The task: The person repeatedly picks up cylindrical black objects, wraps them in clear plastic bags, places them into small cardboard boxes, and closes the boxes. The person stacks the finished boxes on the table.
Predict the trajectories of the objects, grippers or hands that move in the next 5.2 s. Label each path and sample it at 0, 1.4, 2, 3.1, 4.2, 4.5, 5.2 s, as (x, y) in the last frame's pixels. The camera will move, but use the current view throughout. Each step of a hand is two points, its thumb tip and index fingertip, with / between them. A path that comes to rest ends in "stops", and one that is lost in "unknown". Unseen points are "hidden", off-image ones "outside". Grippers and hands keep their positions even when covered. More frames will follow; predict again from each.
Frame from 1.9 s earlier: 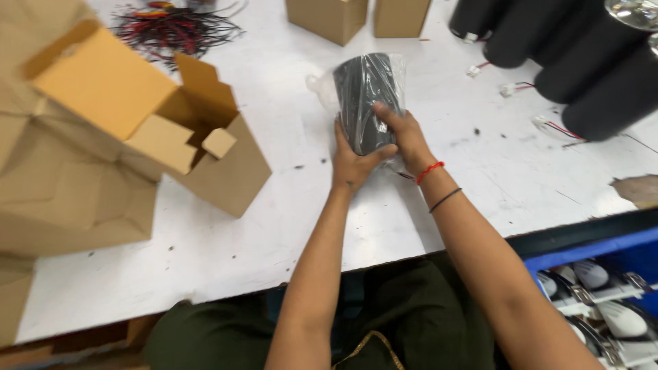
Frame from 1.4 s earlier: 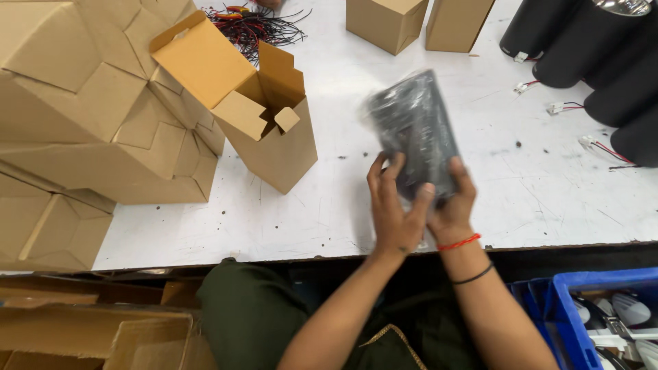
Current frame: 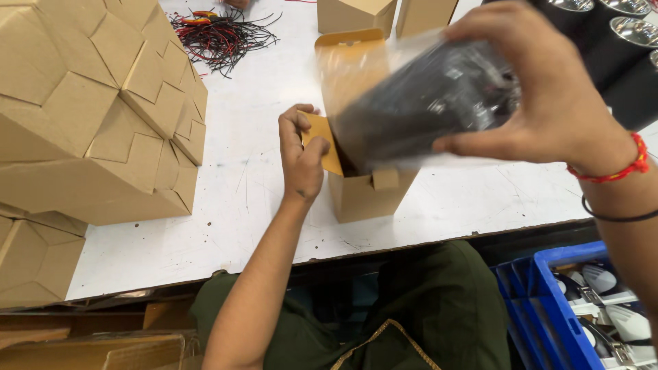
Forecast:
black cylinder in clear plastic bag: (427, 103) (375, 145) (371, 154) (372, 169) (379, 146) (379, 146) hidden
small cardboard box with tuck lid: (368, 173) (377, 172) (377, 171) (376, 177) (373, 170) (372, 172) (379, 154)
left hand: (323, 141)/(313, 117) (365, 169)/(370, 159) (388, 185)/(372, 172) (376, 179)/(359, 177) (363, 140)/(348, 119) (359, 140)/(350, 117) (380, 179)/(370, 142)
right hand: (445, 143)/(454, 39) (372, 117)/(381, 66) (352, 137)/(337, 89) (341, 152)/(341, 143) (423, 169)/(408, 159) (412, 135)/(399, 117) (419, 166)/(421, 161)

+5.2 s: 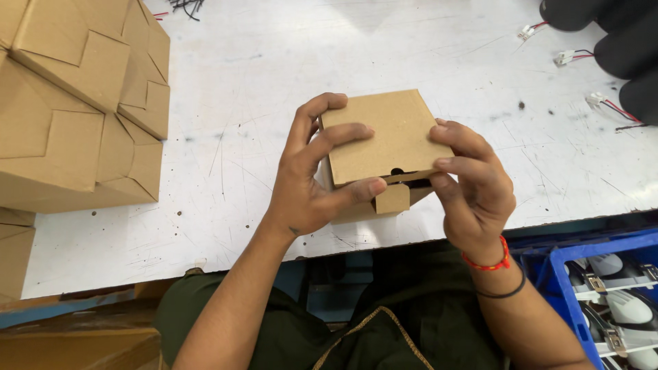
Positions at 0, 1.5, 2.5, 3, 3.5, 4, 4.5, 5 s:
small cardboard box with tuck lid: (380, 154) (374, 150) (203, 188) (51, 199) (24, 207) (36, 232) (36, 232) hidden
left hand: (381, 192)/(369, 140) (387, 200)/(367, 163) (119, 236)/(80, 231) (15, 211)/outside (93, 216)/(74, 176) (115, 227)/(65, 200) (355, 142)/(326, 105) outside
right hand: (433, 174)/(437, 170) (384, 187)/(404, 175) (398, 160)/(405, 138) (391, 184)/(362, 172) (392, 245)/(346, 232) (421, 152)/(368, 142) (436, 75)/(440, 79) (434, 68)/(438, 81)

